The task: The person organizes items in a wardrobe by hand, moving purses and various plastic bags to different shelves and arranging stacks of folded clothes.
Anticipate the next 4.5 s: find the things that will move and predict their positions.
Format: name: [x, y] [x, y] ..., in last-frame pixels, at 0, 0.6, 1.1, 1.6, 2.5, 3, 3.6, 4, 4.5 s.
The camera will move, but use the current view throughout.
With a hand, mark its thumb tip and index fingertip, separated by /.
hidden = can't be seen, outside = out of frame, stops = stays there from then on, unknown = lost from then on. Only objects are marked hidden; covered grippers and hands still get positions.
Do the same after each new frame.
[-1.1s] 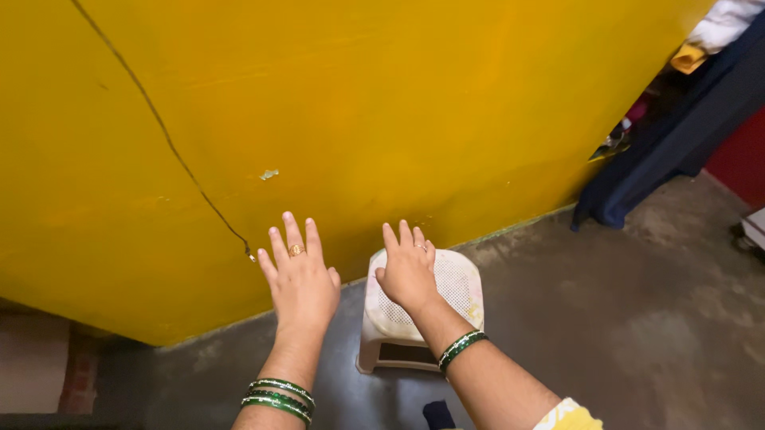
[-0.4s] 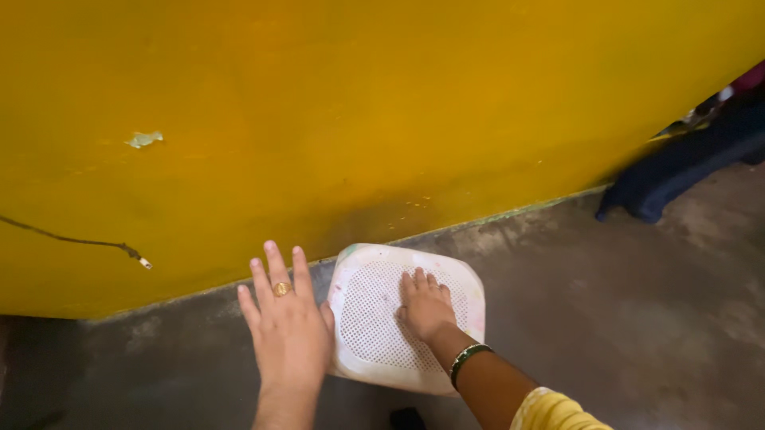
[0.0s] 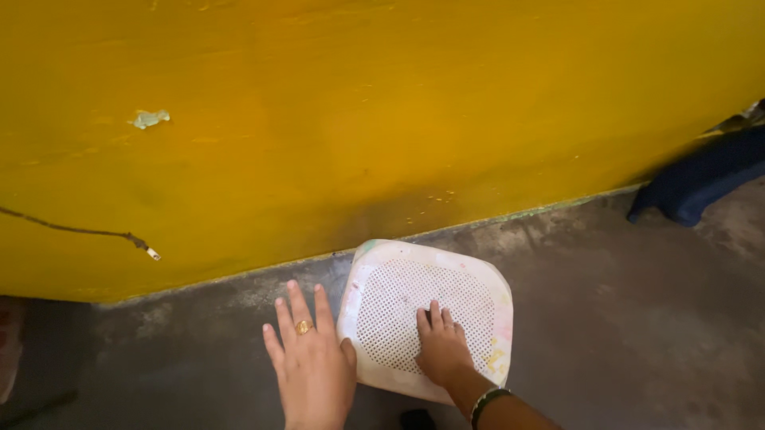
white plastic stool: [426, 318] [432, 333] [345, 386] outside outside outside outside stops
left hand: [343, 341]/[313, 283] [315, 373]/[282, 319] outside unknown
right hand: [424, 351]/[423, 307] [427, 379]/[433, 349] outside/[354, 401] outside outside outside unknown

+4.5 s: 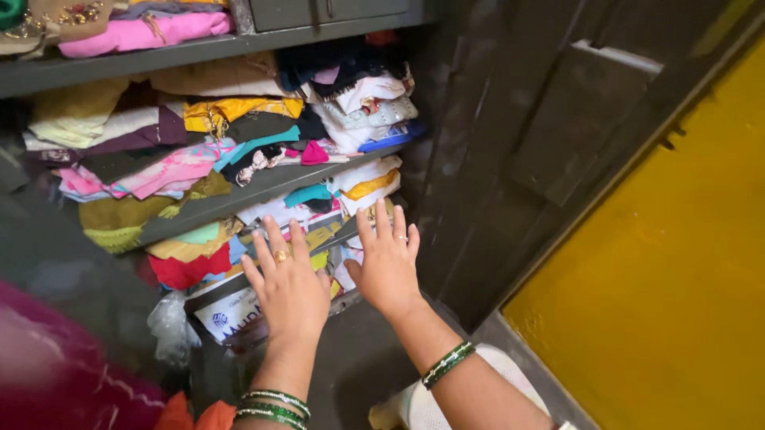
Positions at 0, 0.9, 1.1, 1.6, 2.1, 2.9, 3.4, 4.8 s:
left hand: [320, 274]/[291, 221] [309, 212]/[300, 169] [314, 205]/[306, 164] [329, 187]/[301, 157] [316, 194]/[290, 163] [278, 195]/[246, 170] [268, 202]/[238, 181] [262, 192]/[232, 171]
right hand: [349, 265]/[363, 210] [316, 198]/[325, 150] [315, 179]/[324, 132] [337, 181]/[330, 137] [314, 135]/[310, 98] [288, 169]/[284, 137] [283, 177]/[282, 156] [283, 172]/[288, 157]

